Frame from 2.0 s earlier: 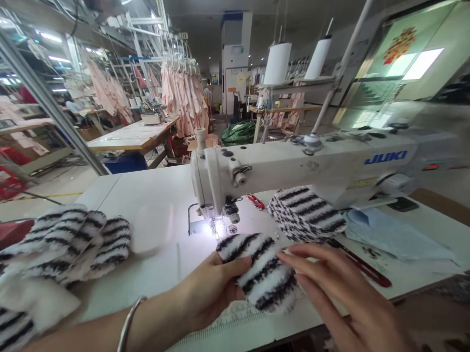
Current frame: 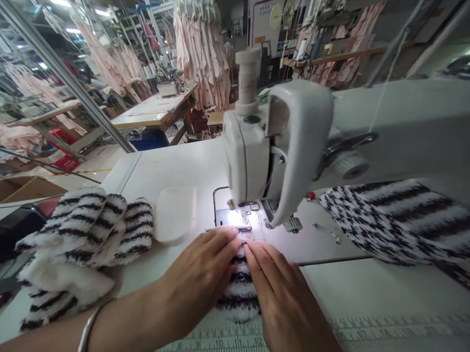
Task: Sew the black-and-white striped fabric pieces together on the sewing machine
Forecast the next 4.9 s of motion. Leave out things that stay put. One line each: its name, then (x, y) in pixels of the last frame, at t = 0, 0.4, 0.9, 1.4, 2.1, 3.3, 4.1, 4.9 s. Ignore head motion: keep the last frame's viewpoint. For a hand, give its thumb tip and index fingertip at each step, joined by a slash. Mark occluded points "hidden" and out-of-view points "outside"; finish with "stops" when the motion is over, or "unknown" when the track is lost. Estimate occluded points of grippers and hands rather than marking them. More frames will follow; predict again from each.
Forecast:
black-and-white striped fleece piece: (239, 276) (237, 264) (239, 265) (238, 258) (232, 256) (227, 225) (228, 242) (234, 235)
left hand: (231, 256)/(246, 241) (226, 246)/(244, 235) (226, 253)/(245, 234) (226, 243)/(239, 234) (230, 278)/(242, 282) (230, 233)/(237, 234) (227, 237)/(235, 237) (240, 259)/(250, 255)
right hand: (271, 281)/(246, 249) (265, 265)/(242, 237) (268, 272)/(244, 242) (269, 263)/(243, 235) (277, 332)/(243, 286) (277, 257)/(244, 232) (276, 263)/(240, 238) (311, 280)/(261, 249)

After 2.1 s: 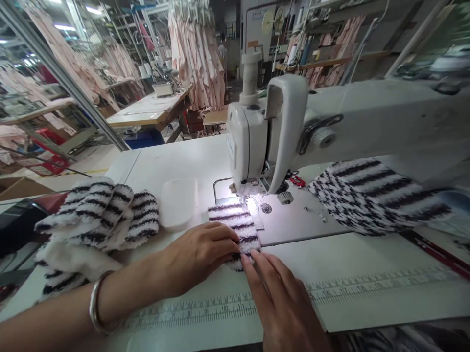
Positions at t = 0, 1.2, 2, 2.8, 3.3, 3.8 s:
black-and-white striped fleece piece: (235, 235) (230, 210) (230, 224) (236, 217) (234, 219) (231, 201)
left hand: (234, 251)/(245, 255) (233, 216)/(238, 218) (229, 219)/(237, 220) (242, 237)/(251, 233) (244, 246)/(251, 242) (242, 225)/(248, 221)
right hand: (276, 293)/(245, 260) (274, 232)/(245, 214) (274, 238)/(241, 221) (302, 250)/(260, 228) (286, 271)/(251, 237) (275, 237)/(249, 222)

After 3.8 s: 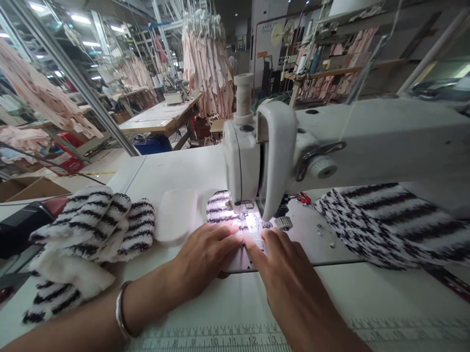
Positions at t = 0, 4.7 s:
black-and-white striped fleece piece: (228, 217) (79, 197)
black-and-white striped fleece piece: (400, 215) (389, 208)
left hand: (237, 245)/(245, 241) (205, 256)/(204, 265)
right hand: (273, 261)/(246, 241) (446, 240)/(417, 234)

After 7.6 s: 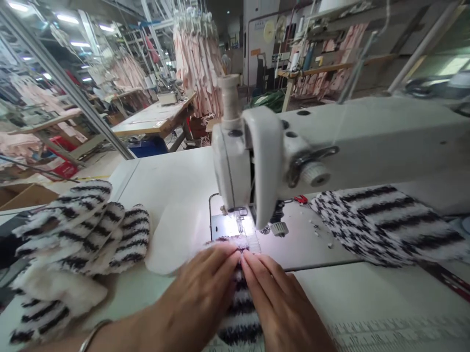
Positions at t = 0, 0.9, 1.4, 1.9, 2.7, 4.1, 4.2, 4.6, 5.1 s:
black-and-white striped fleece piece: (236, 291) (227, 265) (223, 264) (223, 267) (224, 241) (224, 240) (224, 241) (225, 248) (224, 243)
left hand: (230, 270)/(244, 252) (220, 266)/(234, 260) (188, 240)/(202, 230) (221, 286)/(223, 287) (224, 254)/(231, 255) (224, 244)/(227, 242) (222, 240)/(226, 243) (215, 258)/(232, 245) (226, 270)/(237, 265)
right hand: (269, 293)/(242, 260) (284, 290)/(247, 258) (266, 292)/(239, 273) (261, 288)/(241, 276) (258, 295)/(234, 264) (273, 253)/(237, 239) (267, 260)/(233, 241) (275, 257)/(239, 240) (286, 296)/(244, 258)

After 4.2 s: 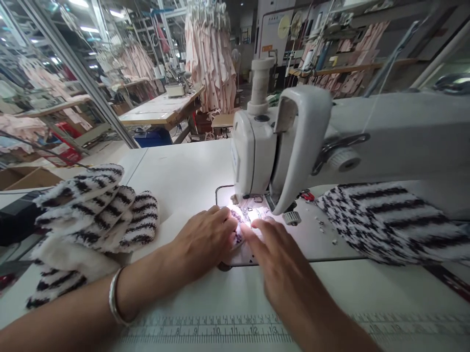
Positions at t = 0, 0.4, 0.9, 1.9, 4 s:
black-and-white striped fleece piece: (231, 231) (232, 238) (233, 233) (225, 204) (192, 349)
left hand: (230, 230)/(233, 233) (222, 246)/(240, 235) (234, 257)/(244, 253) (235, 227)/(236, 220) unknown
right hand: (274, 251)/(240, 232) (282, 249)/(246, 231) (291, 286)/(251, 247) (283, 260)/(249, 231) (193, 266)/(210, 292)

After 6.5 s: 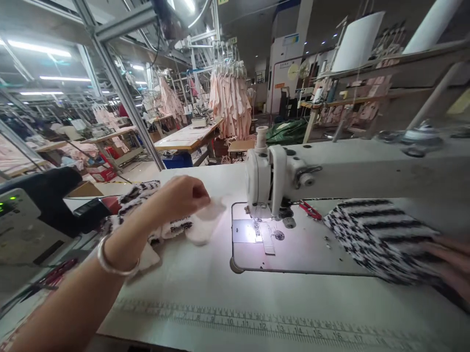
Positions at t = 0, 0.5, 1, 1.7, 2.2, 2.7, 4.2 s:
black-and-white striped fleece piece: (389, 230) (421, 230) (273, 298) (244, 265) (245, 268) (247, 265) (245, 256)
left hand: (208, 201)/(206, 204) (320, 298)/(305, 304) (275, 274)/(281, 280) (243, 247)/(236, 245) (241, 237)/(239, 238) (242, 233)/(241, 223) (242, 259)/(242, 263)

